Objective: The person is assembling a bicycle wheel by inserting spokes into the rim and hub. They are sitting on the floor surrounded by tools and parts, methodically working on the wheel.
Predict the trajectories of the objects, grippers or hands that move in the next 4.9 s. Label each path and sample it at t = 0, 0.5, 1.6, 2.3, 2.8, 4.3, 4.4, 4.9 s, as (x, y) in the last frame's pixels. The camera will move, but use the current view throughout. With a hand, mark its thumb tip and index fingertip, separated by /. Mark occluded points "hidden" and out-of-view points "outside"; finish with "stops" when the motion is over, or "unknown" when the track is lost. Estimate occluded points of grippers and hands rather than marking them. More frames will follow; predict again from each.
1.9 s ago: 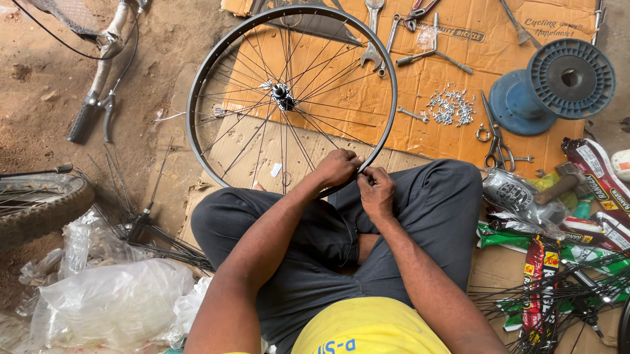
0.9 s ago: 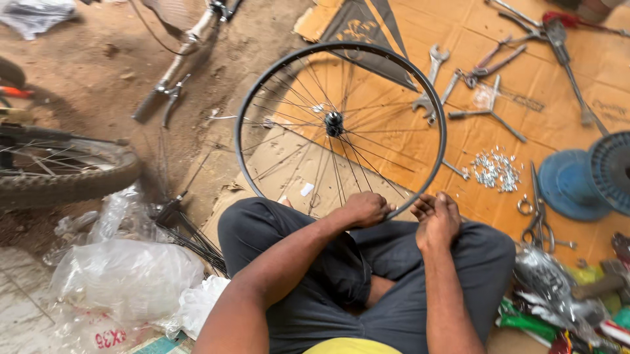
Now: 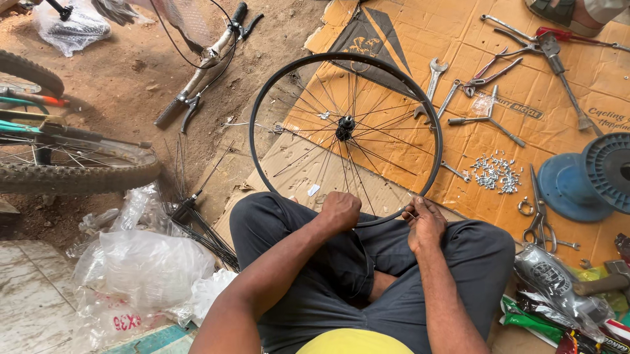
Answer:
left hand: (357, 216)/(351, 213) (371, 215)/(367, 218) (385, 193)/(381, 195) (386, 189)/(377, 189) (385, 192)/(378, 194) (393, 206)/(386, 211) stops
right hand: (419, 199)/(416, 199) (407, 210)/(409, 209) (388, 210)/(389, 210) (385, 209)/(386, 210) (385, 209)/(389, 211) (387, 215)/(394, 211) stops

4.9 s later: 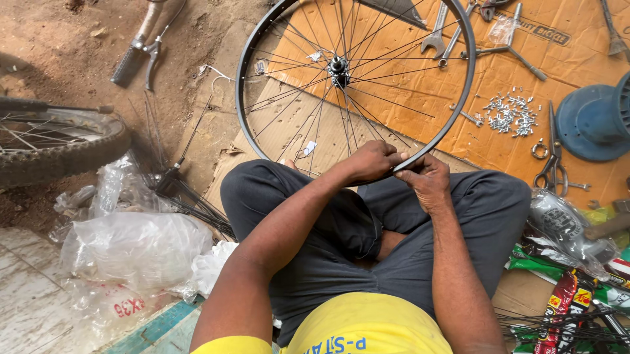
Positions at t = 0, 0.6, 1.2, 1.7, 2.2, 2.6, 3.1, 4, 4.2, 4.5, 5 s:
black spoked bicycle wheel: (351, 76) (355, 75) (350, 74) (350, 80) (348, 69) (345, 60) (343, 59) (345, 60) (346, 60) (348, 61) (342, 53)
left hand: (402, 157)/(392, 165) (402, 154)/(390, 162) (398, 158)/(393, 162) (374, 121)/(372, 122) (368, 138)/(369, 132) (360, 139)/(358, 132) (374, 56)/(366, 57) (373, 60)/(373, 55) (375, 64)/(374, 59) (372, 87)/(371, 84) (368, 99)/(360, 109)
right hand: (399, 172)/(405, 166) (399, 172)/(405, 166) (399, 171)/(405, 167) (393, 176)/(400, 172) (383, 186)/(387, 187) (426, 138)/(430, 136) (406, 145)/(410, 143) (401, 155)/(402, 153) (401, 157)/(401, 154) (400, 161)/(400, 157) (415, 77)/(418, 74)

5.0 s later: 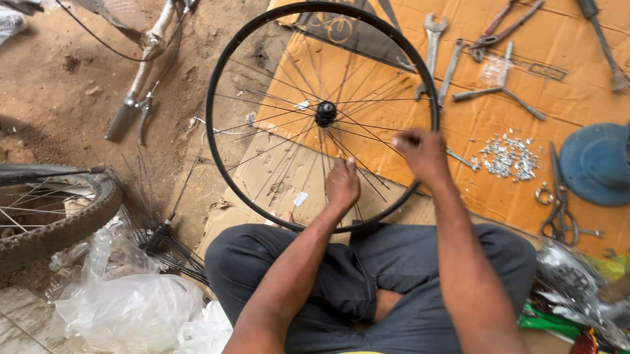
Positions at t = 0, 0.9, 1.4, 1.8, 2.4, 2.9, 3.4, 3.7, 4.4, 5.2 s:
black spoked bicycle wheel: (324, 116) (326, 131) (325, 129) (322, 128) (324, 129) (324, 132) (322, 129) (323, 131) (324, 125) (322, 120)
left hand: (352, 159)/(346, 168) (357, 171)/(356, 182) (356, 173)/(354, 181) (356, 173)/(356, 183) (357, 173)/(354, 181) (357, 173)/(356, 180) (357, 173)/(355, 180) (358, 174)/(357, 181) (356, 162)/(360, 162) (375, 206)/(369, 206)
right hand: (395, 142)/(399, 137) (343, 30)/(331, 17) (337, 14)/(336, 18) (339, 14)/(334, 15) (346, 36)/(341, 17) (349, 40)/(338, 24) (347, 36)/(336, 23) (345, 37)/(339, 27) (419, 149)/(414, 149) (402, 232)/(398, 227)

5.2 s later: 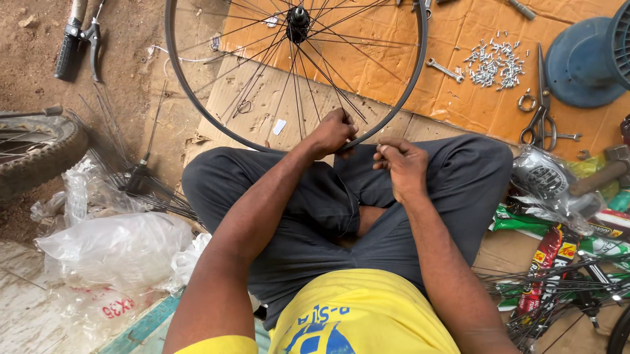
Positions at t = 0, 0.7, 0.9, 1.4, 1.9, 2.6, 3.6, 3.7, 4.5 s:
left hand: (356, 124)/(350, 125) (370, 107)/(363, 105) (369, 105)/(362, 104) (370, 103)/(363, 103) (370, 101)/(363, 104) (369, 105)/(355, 109) (371, 100)/(358, 111) (374, 104)/(367, 112) (376, 108)/(372, 101)
right hand: (383, 145)/(380, 141) (372, 132)/(374, 131) (376, 129)/(378, 129) (376, 125)/(377, 126) (376, 121)/(380, 121) (373, 123)/(374, 121) (372, 122)/(373, 118) (371, 122)/(372, 117) (487, 83)/(502, 54)

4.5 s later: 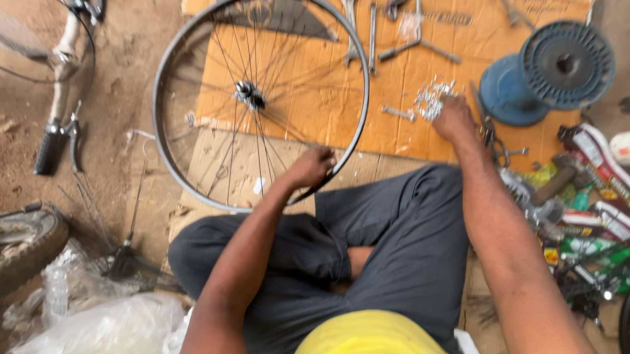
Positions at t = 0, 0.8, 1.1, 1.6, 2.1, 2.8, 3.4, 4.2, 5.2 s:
left hand: (339, 156)/(335, 150) (335, 157)/(329, 170) (317, 176)/(299, 173) (319, 151)/(318, 155) (321, 150)/(317, 152) (323, 149)/(317, 153) (323, 150)/(317, 155) (330, 157)/(328, 166) (327, 151)/(322, 159)
right hand: (433, 120)/(439, 96) (450, 103)/(449, 97) (489, 96)/(488, 93) (346, 170)/(346, 165) (345, 165)/(344, 160) (334, 166)/(336, 164) stops

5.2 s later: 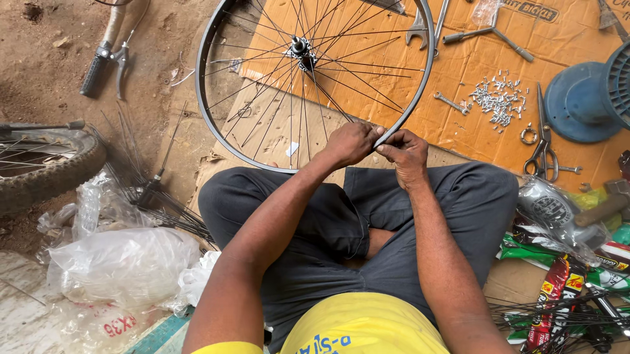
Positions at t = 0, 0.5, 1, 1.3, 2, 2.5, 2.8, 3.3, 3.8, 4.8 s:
black spoked bicycle wheel: (313, 61) (310, 58) (313, 61) (313, 64) (310, 53) (308, 58) (313, 59) (307, 57) (313, 51) (383, 38)
left hand: (378, 126)/(369, 134) (382, 130)/(377, 139) (347, 101)/(349, 103) (210, 45)/(210, 42) (208, 39)/(204, 23) (259, 57)/(256, 44) (376, 143)/(376, 133) (375, 125)/(370, 140) (372, 121)/(367, 135) (346, 80)/(326, 42)
right hand: (379, 146)/(385, 141) (383, 145)/(388, 142) (403, 136)/(404, 126) (389, 134)/(398, 116) (393, 134)/(398, 122) (397, 130)/(397, 126) (396, 126)/(394, 127) (371, 127)/(365, 138) (319, 83)/(329, 63) (391, 42)/(401, 34)

